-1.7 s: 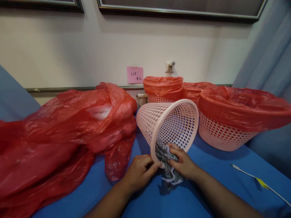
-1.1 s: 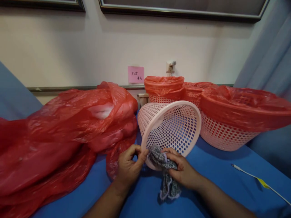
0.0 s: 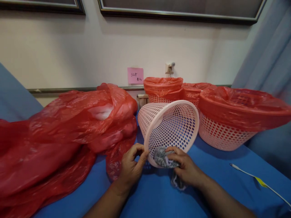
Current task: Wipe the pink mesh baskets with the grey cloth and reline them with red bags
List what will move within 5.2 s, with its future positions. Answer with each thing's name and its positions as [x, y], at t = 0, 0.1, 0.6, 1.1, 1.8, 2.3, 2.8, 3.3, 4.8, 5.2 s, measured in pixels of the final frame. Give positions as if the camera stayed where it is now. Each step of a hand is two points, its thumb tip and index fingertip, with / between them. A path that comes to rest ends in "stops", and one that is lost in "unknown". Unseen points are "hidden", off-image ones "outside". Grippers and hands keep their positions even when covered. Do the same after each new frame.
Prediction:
unlined pink mesh basket: [168, 130] [169, 132] [168, 129] [167, 129] [166, 130] [166, 130] [167, 130] [164, 130] [165, 127] [163, 127]
grey cloth: [168, 162] [165, 168] [176, 153] [168, 158] [172, 154] [186, 142] [173, 156] [160, 163] [163, 161] [168, 157]
left hand: [146, 150]/[147, 153] [141, 148]/[142, 149] [161, 172]/[158, 174] [155, 157]/[150, 167] [167, 175]/[170, 172] [152, 156]/[149, 165] [163, 171]/[164, 171] [150, 154]/[147, 164] [158, 161]/[158, 164] [147, 149]/[145, 156]
right hand: [177, 168]/[163, 161] [175, 174]/[159, 168] [180, 157]/[173, 150] [180, 163]/[167, 157] [180, 161]/[169, 152] [192, 150]/[184, 141] [178, 160]/[168, 155] [168, 164]/[155, 156] [171, 165]/[157, 155] [177, 162]/[163, 154]

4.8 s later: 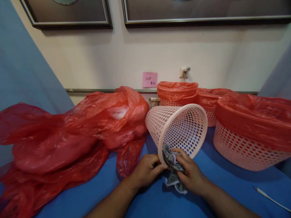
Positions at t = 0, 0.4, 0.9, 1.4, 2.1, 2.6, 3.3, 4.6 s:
grey cloth: [172, 167] [178, 163] [182, 158] [181, 167] [184, 154] [183, 158] [197, 145] [154, 134]
left hand: [168, 166]/[167, 169] [157, 152]/[155, 159] [157, 151]/[156, 155] [172, 168]/[175, 171] [170, 178]/[169, 177] [167, 163]/[169, 166] [159, 155]/[160, 161] [158, 159]/[156, 165]
right hand: [180, 173]/[167, 159] [188, 171]/[172, 159] [193, 165]/[182, 154] [186, 172]/[175, 167] [189, 160]/[184, 155] [193, 164]/[182, 158] [204, 151]/[200, 142] [160, 143]/[149, 140]

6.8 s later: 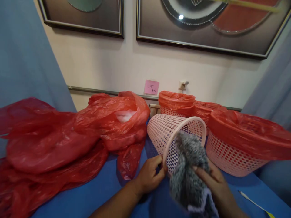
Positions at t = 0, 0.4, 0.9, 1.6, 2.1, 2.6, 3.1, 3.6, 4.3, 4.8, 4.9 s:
unlined pink mesh basket: [175, 139] [176, 142] [177, 141] [174, 144] [178, 142] [180, 139] [180, 141] [179, 138] [181, 138] [182, 142] [180, 143]
grey cloth: [190, 174] [175, 140] [176, 186] [187, 119] [189, 162] [166, 176] [186, 156] [167, 162] [172, 163] [177, 151] [177, 153]
left hand: [166, 167]/[166, 172] [163, 176]/[165, 170] [168, 166]/[162, 161] [162, 158]/[155, 157] [162, 157]/[156, 157] [164, 156]/[157, 157] [162, 153]/[156, 156] [168, 162]/[165, 165] [168, 161]/[167, 167] unknown
right hand: [195, 155]/[190, 148] [185, 148]/[172, 135] [189, 193]/[176, 190] [192, 128]/[189, 118] [199, 165]/[191, 154] [171, 171]/[167, 165] [193, 163]/[186, 157] [169, 165]/[164, 154] [178, 169]/[165, 156] [176, 165]/[176, 154] [174, 167]/[175, 154]

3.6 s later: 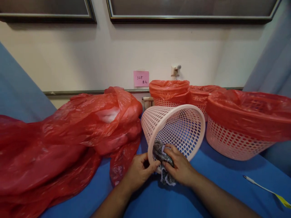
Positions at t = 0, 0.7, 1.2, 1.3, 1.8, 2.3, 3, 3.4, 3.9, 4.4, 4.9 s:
unlined pink mesh basket: [173, 133] [175, 132] [178, 135] [176, 136] [176, 136] [179, 136] [177, 135] [178, 135] [174, 132] [175, 135] [170, 131]
grey cloth: [163, 160] [167, 161] [174, 146] [173, 147] [171, 152] [174, 151] [184, 142] [170, 155] [171, 158] [181, 148] [170, 158]
right hand: [165, 163]/[159, 152] [175, 166]/[159, 155] [174, 161]/[173, 148] [171, 163]/[171, 149] [181, 161]/[170, 155] [181, 160]/[172, 151] [192, 152]/[182, 147] [178, 165]/[168, 157] [177, 167]/[168, 162] [191, 155]/[183, 151] [180, 166]/[170, 162]

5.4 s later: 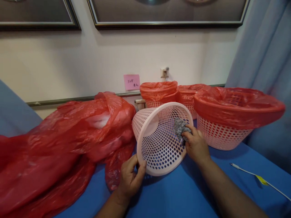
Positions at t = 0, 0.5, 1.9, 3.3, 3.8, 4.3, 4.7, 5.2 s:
unlined pink mesh basket: [163, 136] [161, 138] [159, 136] [156, 136] [153, 139] [154, 139] stops
grey cloth: [181, 130] [183, 123] [128, 145] [164, 183] [171, 108] [133, 166] [188, 118] [177, 179]
left hand: [145, 162]/[145, 169] [146, 163]/[148, 169] [145, 166]/[146, 171] [147, 164]/[150, 172] [144, 172]/[151, 173] unknown
right hand: [188, 140]/[180, 137] [187, 129]/[182, 124] [142, 152]/[128, 145] [172, 189]/[163, 189] [168, 117]/[172, 104] [149, 171]/[130, 164] [186, 121]/[190, 116] [177, 175]/[170, 163]

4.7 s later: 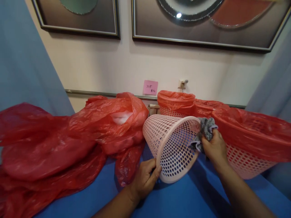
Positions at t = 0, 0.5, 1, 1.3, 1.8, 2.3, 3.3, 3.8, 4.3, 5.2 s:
unlined pink mesh basket: [172, 145] [172, 144] [173, 141] [173, 141] [177, 141] [178, 144] [186, 145] [184, 143] [186, 145] [181, 144]
grey cloth: [204, 132] [185, 191] [162, 180] [176, 186] [174, 168] [184, 157] [182, 157] [176, 167] [180, 160] [189, 155]
left hand: [161, 167]/[162, 175] [159, 167]/[160, 177] [161, 177]/[166, 174] [171, 185]/[170, 184] [165, 169]/[164, 174] [157, 161]/[156, 171] [166, 169]/[161, 177] [171, 173]/[169, 180] [172, 183]/[166, 185] [162, 164]/[160, 175]
right hand: [202, 134]/[206, 131] [186, 187]/[179, 173] [168, 191]/[160, 180] [176, 188]/[174, 185] [176, 164]/[171, 153] [192, 163]/[184, 155] [192, 163]/[182, 154] [183, 172]/[169, 162] [191, 167]/[180, 159] [199, 161]/[189, 156]

